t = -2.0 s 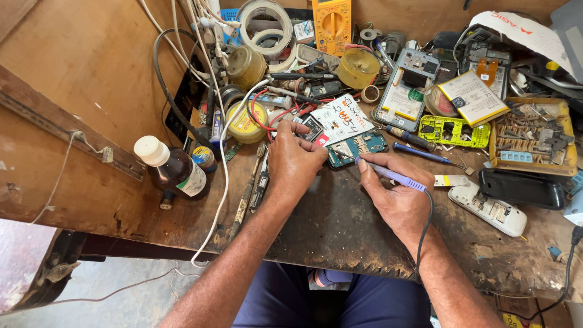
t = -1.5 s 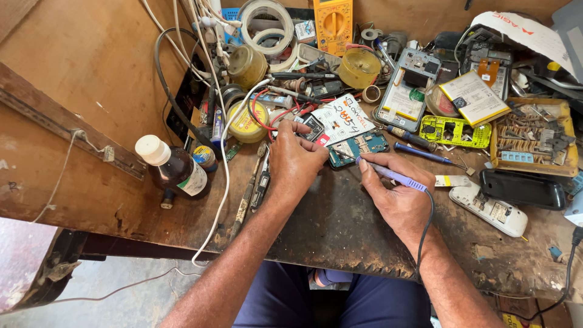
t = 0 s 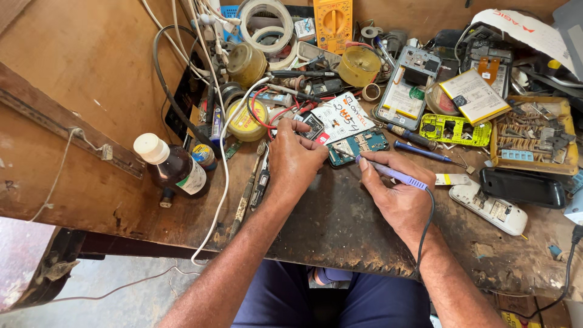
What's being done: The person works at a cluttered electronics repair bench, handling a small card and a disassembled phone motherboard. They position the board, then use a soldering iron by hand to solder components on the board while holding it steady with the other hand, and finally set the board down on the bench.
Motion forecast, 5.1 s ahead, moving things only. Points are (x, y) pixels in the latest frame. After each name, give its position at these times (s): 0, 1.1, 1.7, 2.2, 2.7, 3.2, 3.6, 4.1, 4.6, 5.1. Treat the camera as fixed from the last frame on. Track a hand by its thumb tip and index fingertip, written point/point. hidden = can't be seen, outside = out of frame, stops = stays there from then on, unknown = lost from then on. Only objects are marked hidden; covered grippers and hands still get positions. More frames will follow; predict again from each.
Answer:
purple soldering iron: (384, 169) (395, 169) (404, 164) (456, 159) (446, 161) (453, 159) stops
teal phone motherboard: (358, 147) (358, 147) (358, 147) (358, 147) (358, 147) (358, 147) (361, 143) (356, 162) stops
left hand: (321, 148)/(303, 130) (321, 148)/(301, 130) (317, 143)/(302, 130) (316, 172)/(309, 164) (334, 184)/(329, 172) (346, 164)/(339, 126) (351, 163)/(353, 122) (349, 177)/(345, 141) (326, 142)/(318, 132) (315, 155)/(321, 102)
right hand: (363, 164)/(365, 155) (369, 158)/(372, 150) (381, 154)/(385, 144) (435, 145)/(443, 136) (433, 147)/(438, 143) (439, 143)/(449, 134) stops

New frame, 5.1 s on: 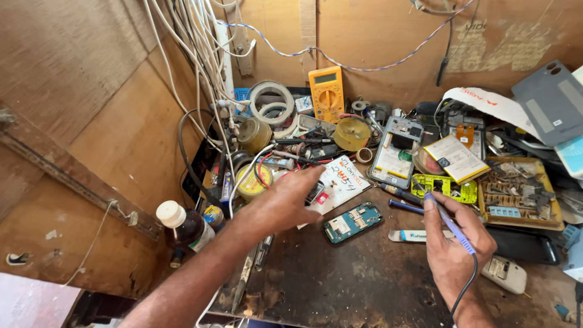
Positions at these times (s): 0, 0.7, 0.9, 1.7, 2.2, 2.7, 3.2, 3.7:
black phone housing with label: (314, 193) (310, 189) (307, 190) (313, 192) (311, 191) (303, 180) (303, 229) (292, 240)
left hand: (317, 216)/(320, 167) (311, 203)/(297, 181) (312, 207)/(290, 184) (316, 210)/(298, 182) (313, 207)/(297, 175) (305, 195)/(294, 173) (303, 247)/(295, 223) (291, 262)/(281, 232)

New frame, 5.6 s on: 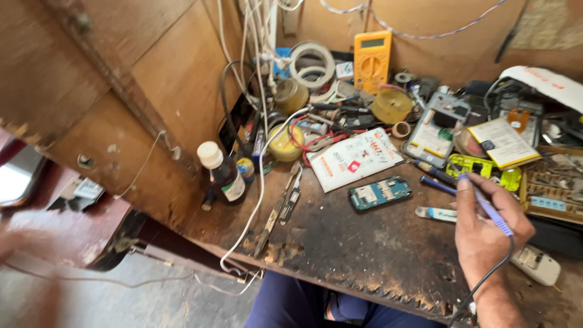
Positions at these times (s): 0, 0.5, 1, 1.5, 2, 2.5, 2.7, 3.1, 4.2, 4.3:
small red SIM card: (353, 167) (351, 162) (348, 158) (238, 166) (99, 177) (85, 185) stops
white packet with handwriting: (355, 159) (355, 159) (355, 159) (355, 159) (355, 159) (355, 159) (355, 159) (360, 154) (350, 101) (364, 88)
right hand: (465, 183)/(470, 180) (468, 181)/(475, 176) (467, 180)/(473, 177) (463, 184)/(468, 178) (465, 186)/(469, 183) (466, 183)/(473, 178) (467, 182)/(476, 176) (471, 181)/(481, 174) (471, 178)/(481, 172) (476, 179)/(487, 172)

